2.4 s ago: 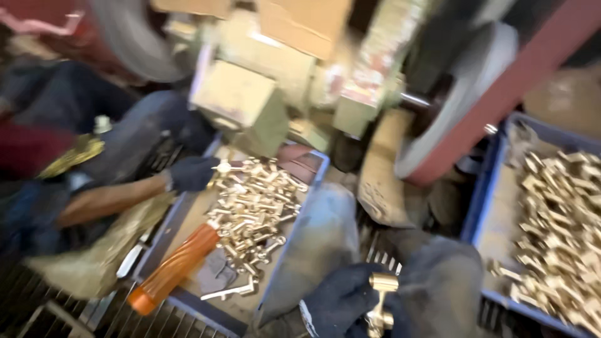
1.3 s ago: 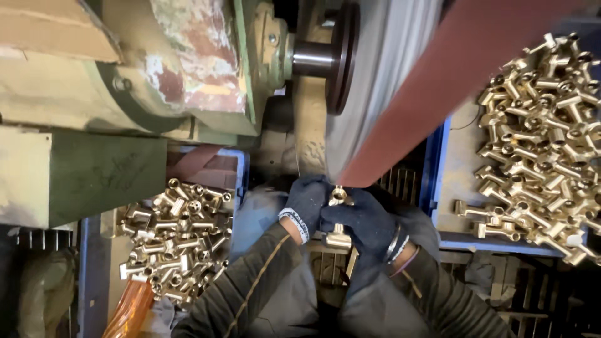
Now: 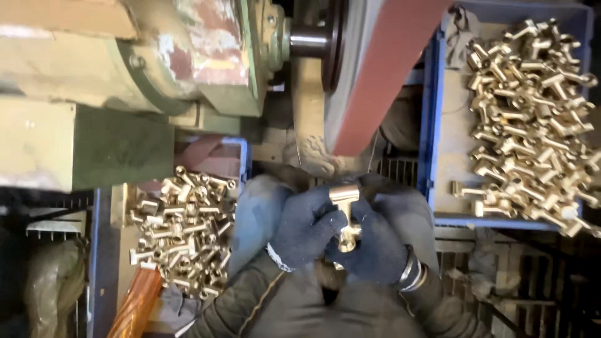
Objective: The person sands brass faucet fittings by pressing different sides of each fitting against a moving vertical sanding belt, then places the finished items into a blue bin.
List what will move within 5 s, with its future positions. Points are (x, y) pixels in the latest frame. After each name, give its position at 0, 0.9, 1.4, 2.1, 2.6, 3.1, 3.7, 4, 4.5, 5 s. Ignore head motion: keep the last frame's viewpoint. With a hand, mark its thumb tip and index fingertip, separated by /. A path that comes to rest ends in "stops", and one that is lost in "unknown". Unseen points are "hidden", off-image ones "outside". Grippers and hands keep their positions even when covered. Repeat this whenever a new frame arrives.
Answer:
brass faucet fitting: (348, 232) (374, 169) (342, 200) (340, 197) (335, 197) (340, 208) (371, 175) (370, 172) (343, 287) (342, 195)
left hand: (336, 214)/(344, 196) (349, 166)/(356, 164) (335, 182)/(338, 173) (337, 173)/(344, 170) (329, 167)/(335, 167) (334, 184)/(341, 178) (349, 170)/(353, 167) (342, 168)/(348, 164) (312, 285)/(318, 267) (336, 180)/(339, 172)
right hand: (330, 244)/(332, 206) (366, 183)/(368, 171) (333, 216)/(327, 191) (330, 212)/(324, 188) (322, 207)/(317, 182) (326, 219)/(324, 193) (370, 177)/(372, 159) (371, 180)/(372, 167) (327, 322)/(330, 273) (331, 213)/(327, 194)

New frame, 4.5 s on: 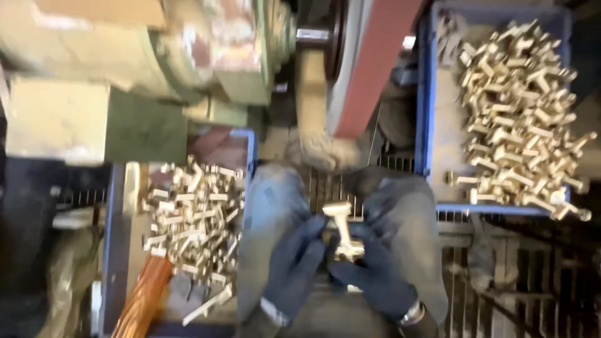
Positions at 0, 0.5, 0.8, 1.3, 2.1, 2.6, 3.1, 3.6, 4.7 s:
brass faucet fitting: (347, 249) (345, 168) (339, 182) (342, 179) (338, 159) (371, 185) (368, 148) (344, 176) (338, 174)
left hand: (320, 244)/(325, 232) (339, 152)/(341, 146) (335, 155)/(340, 159) (336, 154)/(340, 152) (328, 146)/(335, 147) (352, 183)/(358, 176) (346, 146)/(354, 144) (338, 159)/(343, 156) (332, 154)/(333, 148)
right hand: (334, 280)/(335, 237) (335, 185)/(330, 170) (330, 188)/(323, 171) (333, 185)/(326, 168) (331, 166)/(325, 159) (367, 194)/(374, 161) (362, 155)/(363, 146) (338, 195)/(331, 170) (326, 184)/(322, 164)

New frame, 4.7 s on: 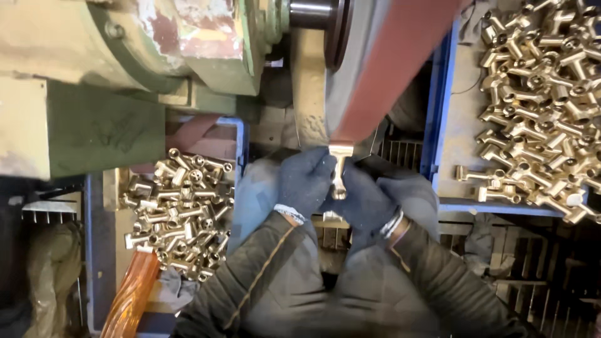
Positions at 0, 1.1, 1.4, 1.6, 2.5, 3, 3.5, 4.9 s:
brass faucet fitting: (338, 185) (381, 184) (374, 151) (376, 162) outside (150, 319) hidden hidden
left hand: (331, 160)/(332, 153) (352, 184)/(359, 170) (348, 148)/(352, 144) (342, 164)/(356, 161) outside/(281, 335) (164, 315)/(160, 299) (245, 279)/(241, 261) (296, 209)/(294, 192)
right hand: (323, 196)/(320, 173) (370, 188)/(380, 160) (370, 149)/(378, 137) (374, 171)/(370, 147) outside outside/(320, 305) (321, 329)/(324, 302) (505, 107)/(513, 94)

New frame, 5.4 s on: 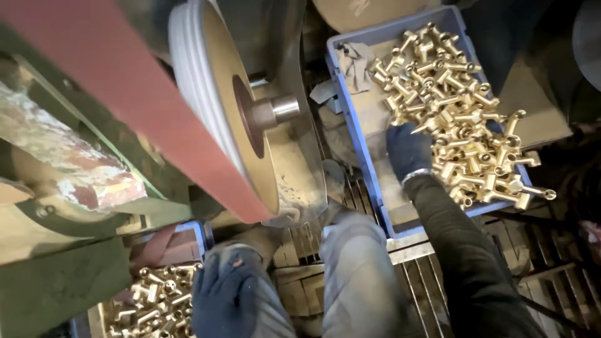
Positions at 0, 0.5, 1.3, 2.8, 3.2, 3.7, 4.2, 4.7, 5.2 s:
brass faucet fitting: hidden hidden outside (276, 268) (275, 256) (280, 278) (297, 262) (295, 222) (273, 274)
left hand: (250, 282)/(246, 268) (240, 296)/(237, 285) outside (260, 252)/(267, 240) (263, 228)/(269, 230) (265, 257)/(269, 243) (276, 266)/(281, 252) (278, 238)/(283, 227) (255, 271)/(260, 256)
right hand: (399, 140)/(399, 132) (387, 189)/(385, 176) outside (267, 282)/(255, 260) (260, 270)/(251, 245) (269, 294)/(260, 264) (298, 275)/(285, 240) (300, 227)/(288, 206) (270, 302)/(265, 269)

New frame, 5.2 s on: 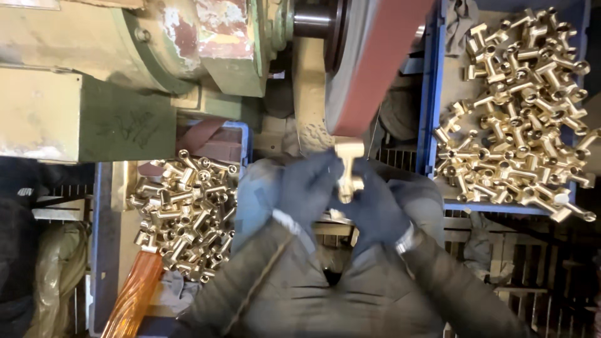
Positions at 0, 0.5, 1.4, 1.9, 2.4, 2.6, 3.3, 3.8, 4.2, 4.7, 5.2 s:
brass faucet fitting: (347, 183) (339, 162) (333, 169) (349, 204) (371, 158) (372, 148) (349, 250) (344, 173) (340, 169) (344, 179) (335, 170)
left hand: (340, 172)/(344, 161) (327, 149)/(334, 149) (325, 146)/(330, 149) (337, 182)/(344, 168) (351, 161)/(353, 157) (350, 142)/(353, 141) (323, 237)/(330, 215) (338, 158)/(337, 147) (333, 150)/(335, 153) (332, 162)/(339, 152) (326, 149)/(331, 152)
right hand: (331, 209)/(333, 179) (329, 164)/(325, 160) (320, 182)/(317, 173) (327, 220)/(329, 192) (366, 170)/(372, 142) (374, 153)/(376, 137) (335, 274)/(334, 241) (329, 190)/(329, 170) (328, 181)/(323, 166) (329, 193)/(325, 177) (324, 181)/(319, 169)

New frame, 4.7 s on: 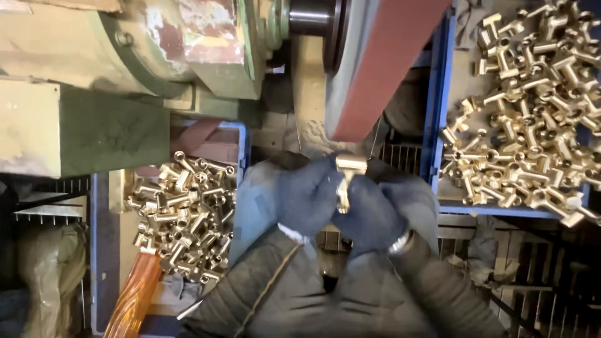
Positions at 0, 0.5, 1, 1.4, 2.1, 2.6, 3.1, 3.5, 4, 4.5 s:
brass faucet fitting: (345, 192) (336, 181) (350, 215) (373, 199) (361, 206) (338, 194) (340, 173) (336, 190) (333, 169) (354, 231)
left hand: (332, 175)/(340, 164) (328, 158)/(332, 160) (338, 200)/(344, 192) (349, 194)/(353, 184) (345, 203)/(344, 191) (332, 165)/(338, 162) (329, 156)/(338, 158) (329, 167)/(334, 158) (323, 150)/(332, 153) (342, 225)/(346, 208)
right hand: (329, 206)/(325, 190) (324, 193)/(319, 180) (329, 226)/(325, 204) (369, 201)/(376, 173) (364, 210)/(368, 176) (322, 209)/(320, 179) (328, 186)/(324, 174) (321, 208)/(318, 178) (321, 172)/(318, 161) (341, 239)/(356, 206)

